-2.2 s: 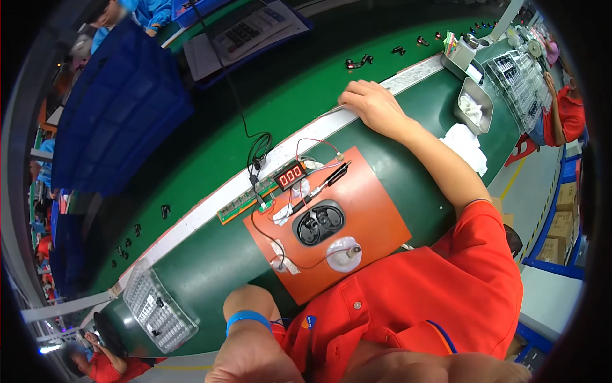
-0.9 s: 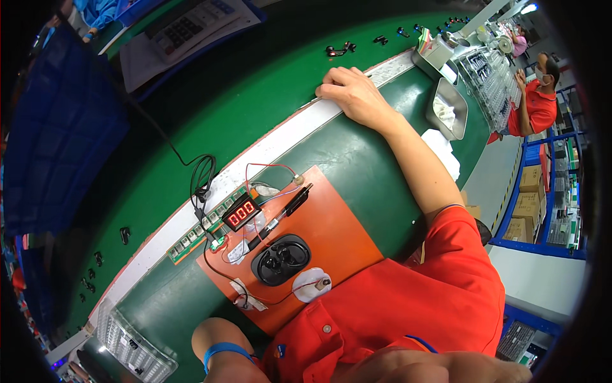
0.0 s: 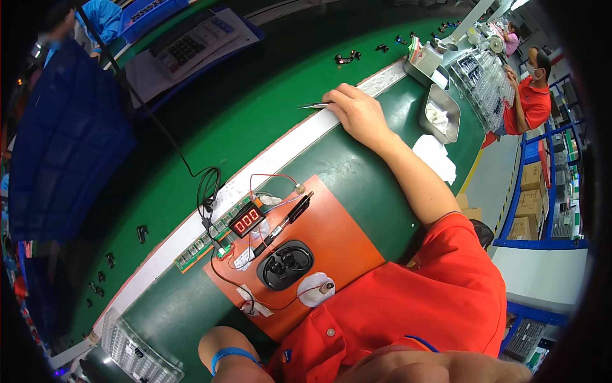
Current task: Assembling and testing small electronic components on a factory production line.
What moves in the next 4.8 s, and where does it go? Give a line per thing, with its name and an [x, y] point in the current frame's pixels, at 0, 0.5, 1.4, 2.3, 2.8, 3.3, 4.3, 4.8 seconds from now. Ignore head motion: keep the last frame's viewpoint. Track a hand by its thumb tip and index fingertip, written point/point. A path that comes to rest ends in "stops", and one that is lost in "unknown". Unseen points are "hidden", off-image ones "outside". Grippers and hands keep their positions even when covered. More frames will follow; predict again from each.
metal tweezers: [316, 105] [294, 86] [307, 78] [347, 72] [439, 108] [443, 113] [329, 146] [347, 155]
black earbud: [142, 234] [142, 234] [142, 234] [142, 234] [142, 234] [190, 200] [289, 294] [310, 293]
left hand: outside outside outside outside [161, 180]/[154, 171] [178, 193]/[179, 173] [249, 230]/[244, 225] [238, 217]/[229, 220]
right hand: [332, 104]/[329, 99] [313, 88]/[306, 82] [319, 80]/[317, 77] [357, 78]/[357, 72] [446, 114]/[444, 111] [458, 122]/[453, 119] [331, 153]/[329, 142] [308, 254]/[290, 240]

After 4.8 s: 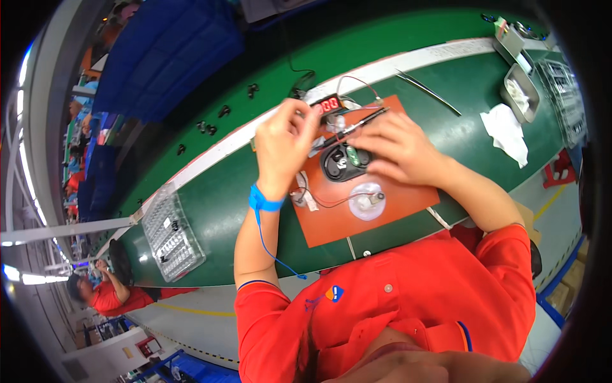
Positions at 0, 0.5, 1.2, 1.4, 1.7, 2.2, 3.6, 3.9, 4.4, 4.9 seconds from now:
black earbud: [354, 156] [348, 161] [372, 197] [371, 198] [388, 75] [429, 16] stops
black earbud: [252, 90] [257, 87] [347, 145] [352, 156] [352, 156] [352, 156] [385, 37] [428, 34] stops
black earbud: [224, 111] [224, 111] [224, 111] [224, 111] [224, 111] [250, 98] [353, 152] stops
black earbud: [211, 129] [211, 129] [211, 129] [211, 129] [211, 129] hidden [269, 92] [251, 88] [302, 128] hidden
left hand: [316, 113]/[307, 114] [255, 90]/[255, 80] [354, 139]/[347, 138] [289, 103]/[284, 102] [233, 99]/[232, 88] [256, 96]/[257, 84] [269, 94]/[270, 80] [264, 86]/[258, 79] [319, 122]/[314, 123] [331, 134]/[326, 134]
right hand: [369, 168]/[356, 143] [361, 173]/[351, 146] [391, 194]/[385, 186] [391, 199]/[386, 193] [381, 81]/[381, 70] [369, 164]/[357, 135] [382, 39]/[386, 31] [361, 166]/[353, 139] [353, 165]/[352, 140] [351, 165]/[353, 143]

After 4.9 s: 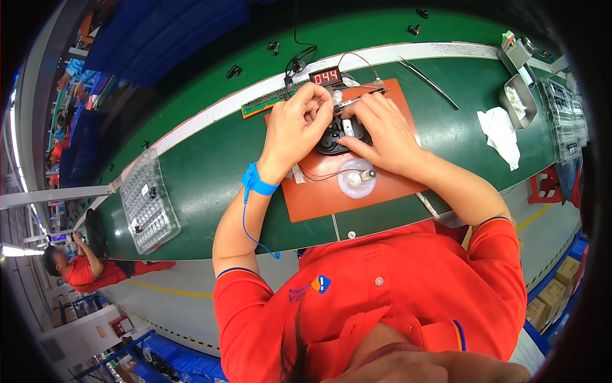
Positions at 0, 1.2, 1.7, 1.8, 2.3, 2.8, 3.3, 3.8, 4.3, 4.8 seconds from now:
black earbud: [348, 127] [372, 168] [414, 56] [420, 33] stops
black earbud: hidden [348, 128] [348, 128] [348, 128] [372, 157] [366, 168] [391, 27] [393, 32] stops
black earbud: [274, 47] [294, 38] [267, 57] [280, 73] [351, 127] [348, 128] [348, 128] [348, 128] [375, 166] [381, 146]
black earbud: [233, 71] [233, 71] [233, 71] [233, 71] [233, 71] [233, 71] [301, 39] [289, 70] [343, 121] [350, 128]
black earbud: [145, 145] [145, 145] [145, 145] [145, 145] [145, 145] [145, 145] [145, 145] [145, 145] [145, 145] [174, 119]
left hand: [331, 105]/[325, 105] [295, 40]/[300, 30] [261, 64]/[262, 50] [279, 78]/[279, 62] [341, 123]/[353, 112] [323, 123]/[335, 110] [296, 41]/[307, 31] [288, 71]/[284, 67] [355, 113]/[347, 111] [212, 91]/[207, 84]
right hand: [346, 140]/[351, 118] [374, 180]/[372, 172] [366, 56]/[369, 42] [361, 117]/[361, 93] [380, 166]/[378, 150] [380, 175]/[377, 168] [393, 33]/[396, 24] [350, 145]/[350, 115] [382, 170]/[380, 156] [388, 141]/[385, 134]

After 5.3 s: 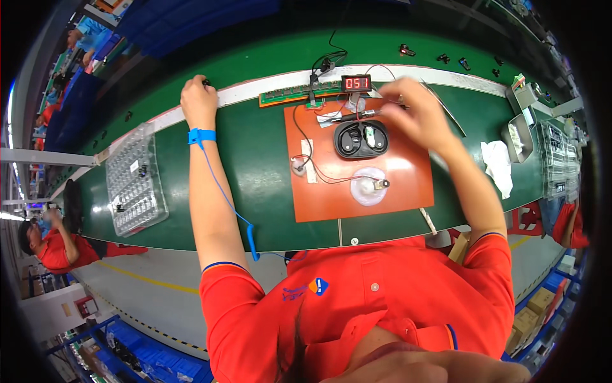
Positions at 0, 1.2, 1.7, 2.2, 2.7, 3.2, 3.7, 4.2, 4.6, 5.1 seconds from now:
black earbud: [370, 137] [386, 183] [407, 54] [433, 61] stops
black earbud: [206, 83] [373, 136] [373, 136] [385, 143] [386, 183] [439, 40] stops
left hand: [206, 85]/[203, 78] [298, 53]/[291, 59] [237, 65]/[238, 65] [241, 65]/[240, 63] [248, 61]/[248, 60] [256, 71]/[255, 72] [246, 77]/[244, 78] [249, 74]/[247, 75] [247, 81]/[245, 84] [256, 82]/[250, 96]
right hand: [383, 113]/[385, 93] [396, 182]/[395, 175] [404, 74]/[407, 62] [388, 157]/[390, 140] [407, 179]/[404, 178] [418, 42]/[420, 39] [579, 189]/[378, 332] [561, 144]/[394, 314] [578, 241]/[531, 269] unknown

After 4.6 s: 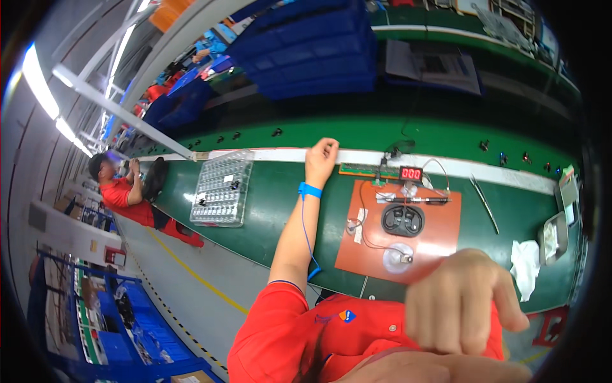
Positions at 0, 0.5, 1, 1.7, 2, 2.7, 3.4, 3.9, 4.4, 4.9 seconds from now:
black earbud: [277, 132] [277, 132] [277, 132] [277, 132] [291, 130] [321, 128] [306, 128] [323, 134] [348, 143] [388, 160]
left hand: [336, 144]/[334, 146] [343, 147]/[336, 157] [345, 148]/[338, 156] [354, 145]/[348, 150] [332, 121]/[330, 111] [323, 132]/[323, 125] [313, 125]/[310, 126] [326, 127]/[324, 130] [336, 128]/[334, 131] [407, 164]/[407, 164]
right hand: [526, 325]/[478, 343] [563, 225]/[523, 231] [542, 220]/[516, 222] [513, 242]/[503, 235] [502, 242]/[500, 237] [499, 225]/[501, 231] [491, 234]/[495, 246] [462, 298]/[448, 308] [403, 360]/[380, 348] [446, 218]/[450, 197]

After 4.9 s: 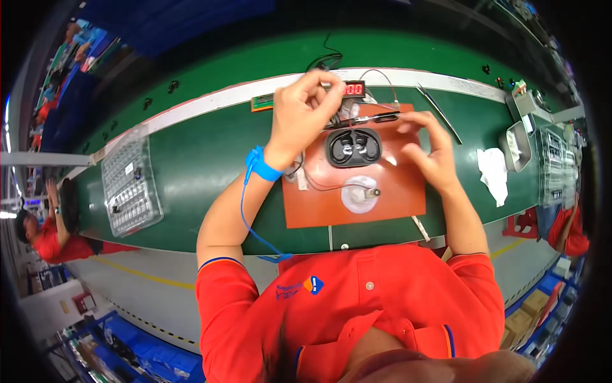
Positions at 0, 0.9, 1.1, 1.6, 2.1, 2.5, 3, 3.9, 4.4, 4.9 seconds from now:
black earbud: [326, 88] [355, 155] [359, 159] [352, 173] [350, 178] [348, 178] [355, 161] [355, 165] [355, 167] [356, 155]
black earbud: [173, 86] hidden hidden hidden [217, 76] [221, 77] [352, 101] [352, 129] [346, 114] hidden
left hand: [341, 89]/[339, 90] [215, 70]/[207, 62] [219, 79]/[217, 69] [219, 79]/[217, 70] [229, 73]/[219, 69] [231, 69]/[225, 73] [363, 101]/[357, 104] [369, 126]/[362, 126] [363, 114]/[357, 114] [351, 104]/[348, 103]
right hand: [403, 145]/[401, 119] [373, 176]/[366, 140] [374, 177]/[368, 140] [373, 171]/[366, 140] [378, 164]/[368, 134] [377, 165]/[369, 138] [364, 158]/[371, 136] [360, 161]/[366, 133] [363, 161]/[366, 139] [359, 160]/[362, 133]

